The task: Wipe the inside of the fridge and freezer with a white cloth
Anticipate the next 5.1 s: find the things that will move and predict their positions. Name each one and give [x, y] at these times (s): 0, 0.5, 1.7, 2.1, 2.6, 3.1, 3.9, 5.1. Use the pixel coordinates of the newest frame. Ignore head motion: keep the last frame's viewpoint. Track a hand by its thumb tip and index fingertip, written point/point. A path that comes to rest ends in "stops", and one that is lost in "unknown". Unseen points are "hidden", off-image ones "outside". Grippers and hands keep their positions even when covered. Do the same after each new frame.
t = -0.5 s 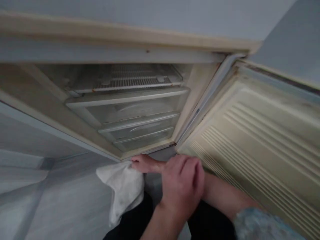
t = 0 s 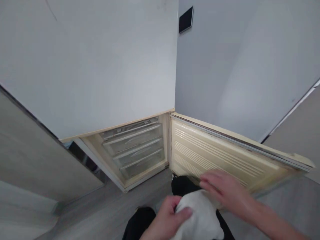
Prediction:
white cloth: [198, 217] [152, 173] [256, 149] [230, 142] [210, 141] [240, 157] [170, 129] [229, 143]
cream ribbed freezer door: [220, 155] [209, 158] [198, 155] [204, 165] [204, 164] [199, 163] [204, 165] [199, 159]
left hand: [191, 208]/[187, 207] [148, 157]/[149, 157] [267, 164]/[270, 164] [245, 155]/[249, 154] [218, 147]/[221, 145] [251, 168]/[252, 163] [171, 124]/[170, 126] [247, 166]/[251, 164]
right hand: [198, 186]/[197, 189] [256, 144]/[253, 145] [272, 140]/[266, 154] [275, 140]/[267, 155] [273, 143]/[266, 156] [271, 147]/[267, 159] [266, 152]/[269, 164] [272, 144]/[271, 160]

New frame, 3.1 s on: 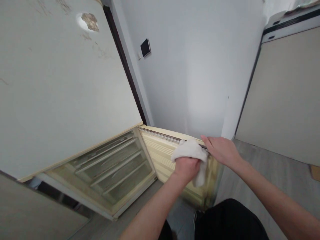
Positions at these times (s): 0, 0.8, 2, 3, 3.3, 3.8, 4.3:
white cloth: [191, 151] [144, 141] [179, 142] [151, 142] [171, 155] [151, 147] [158, 152]
cream ribbed freezer door: [176, 165] [180, 166] [175, 162] [180, 165] [180, 166] [180, 171] [177, 169]
left hand: [198, 158]/[200, 153] [143, 137]/[143, 139] [192, 157]/[196, 155] [150, 135]/[149, 136] [164, 150]/[165, 147] [148, 143]/[150, 142] [155, 147]/[157, 146]
right hand: [202, 138]/[208, 148] [199, 143]/[208, 151] [202, 136]/[210, 147] [201, 138]/[208, 147] [201, 145]/[209, 152] [199, 152]/[205, 159] [198, 152]/[205, 158]

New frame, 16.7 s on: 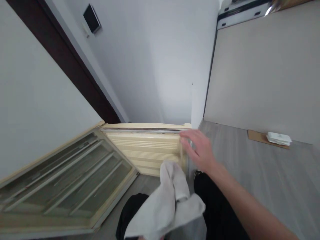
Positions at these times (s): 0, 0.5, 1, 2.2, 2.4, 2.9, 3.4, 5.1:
white cloth: [179, 179] [188, 194] [148, 121] [187, 121] [214, 125] [204, 155] [190, 132] hidden
right hand: [180, 139]/[177, 137] [204, 176]/[200, 171] [153, 131]/[153, 130] [197, 123]/[198, 122] [226, 125]/[226, 126] [209, 152]/[213, 154] [191, 132]/[190, 129] unknown

